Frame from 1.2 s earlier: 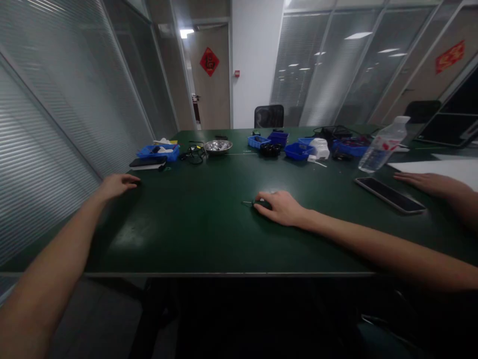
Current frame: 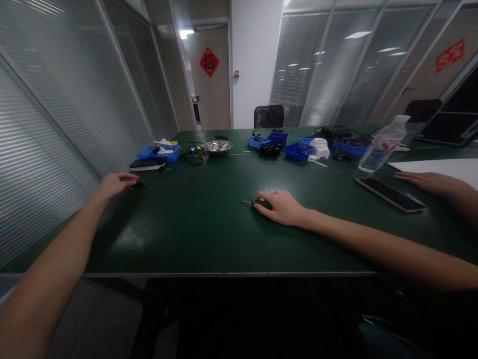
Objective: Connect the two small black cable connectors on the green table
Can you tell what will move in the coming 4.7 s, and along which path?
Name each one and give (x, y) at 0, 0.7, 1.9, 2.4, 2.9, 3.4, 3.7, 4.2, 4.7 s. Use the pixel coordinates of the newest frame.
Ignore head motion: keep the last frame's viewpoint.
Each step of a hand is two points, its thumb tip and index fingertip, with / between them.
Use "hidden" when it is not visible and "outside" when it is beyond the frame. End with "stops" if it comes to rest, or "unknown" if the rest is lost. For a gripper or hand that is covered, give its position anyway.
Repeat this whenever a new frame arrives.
left hand: (142, 182)/(138, 179) (132, 176)/(132, 173) unknown

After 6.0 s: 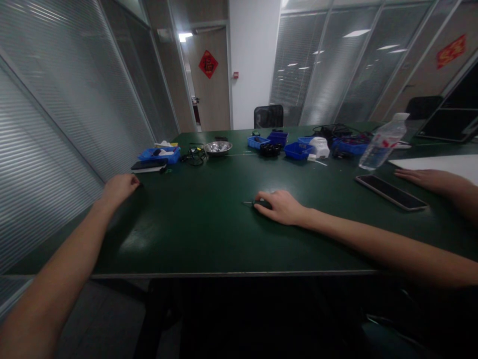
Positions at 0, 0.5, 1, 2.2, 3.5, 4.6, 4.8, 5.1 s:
small black cable connector: (138, 186) (138, 186) (138, 186) (139, 186) (176, 186) (241, 210) (241, 209) (237, 205)
left hand: (137, 185)/(137, 185) (138, 185)/(138, 185) (138, 185)/(138, 185) (139, 187)/(136, 185) (176, 187)/(175, 186) (240, 214)/(238, 210) (239, 213)/(237, 210) (236, 210)/(234, 207)

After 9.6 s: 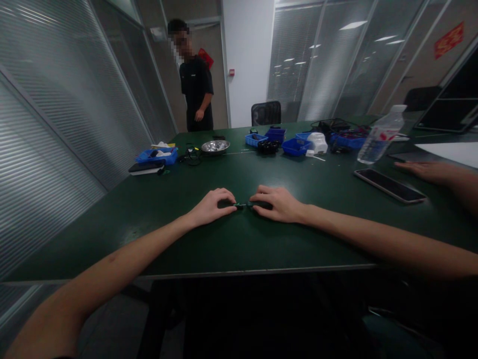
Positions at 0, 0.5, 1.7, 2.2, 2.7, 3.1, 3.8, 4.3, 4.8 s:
black connector with metal pin: (249, 205) (248, 207) (249, 204) (252, 198) stops
left hand: (236, 209)/(236, 207) (239, 211)/(238, 208) (238, 213)/(235, 210) (239, 218)/(236, 208) (237, 220)/(237, 194) (238, 220)/(240, 196) (236, 219)/(240, 198) (239, 219)/(245, 206) (236, 213)/(240, 208)

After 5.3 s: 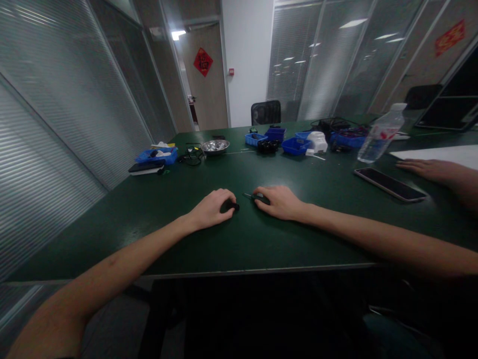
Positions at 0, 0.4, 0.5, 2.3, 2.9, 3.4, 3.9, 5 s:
small black cable connector: (235, 206) (227, 195) (216, 185) (127, 185) stops
left hand: (234, 211)/(236, 206) (226, 200)/(227, 194) (216, 190)/(217, 185) (131, 187)/(129, 188) (127, 186)/(127, 185) (120, 181)/(119, 178) (119, 183)/(118, 182) (121, 182)/(119, 182)

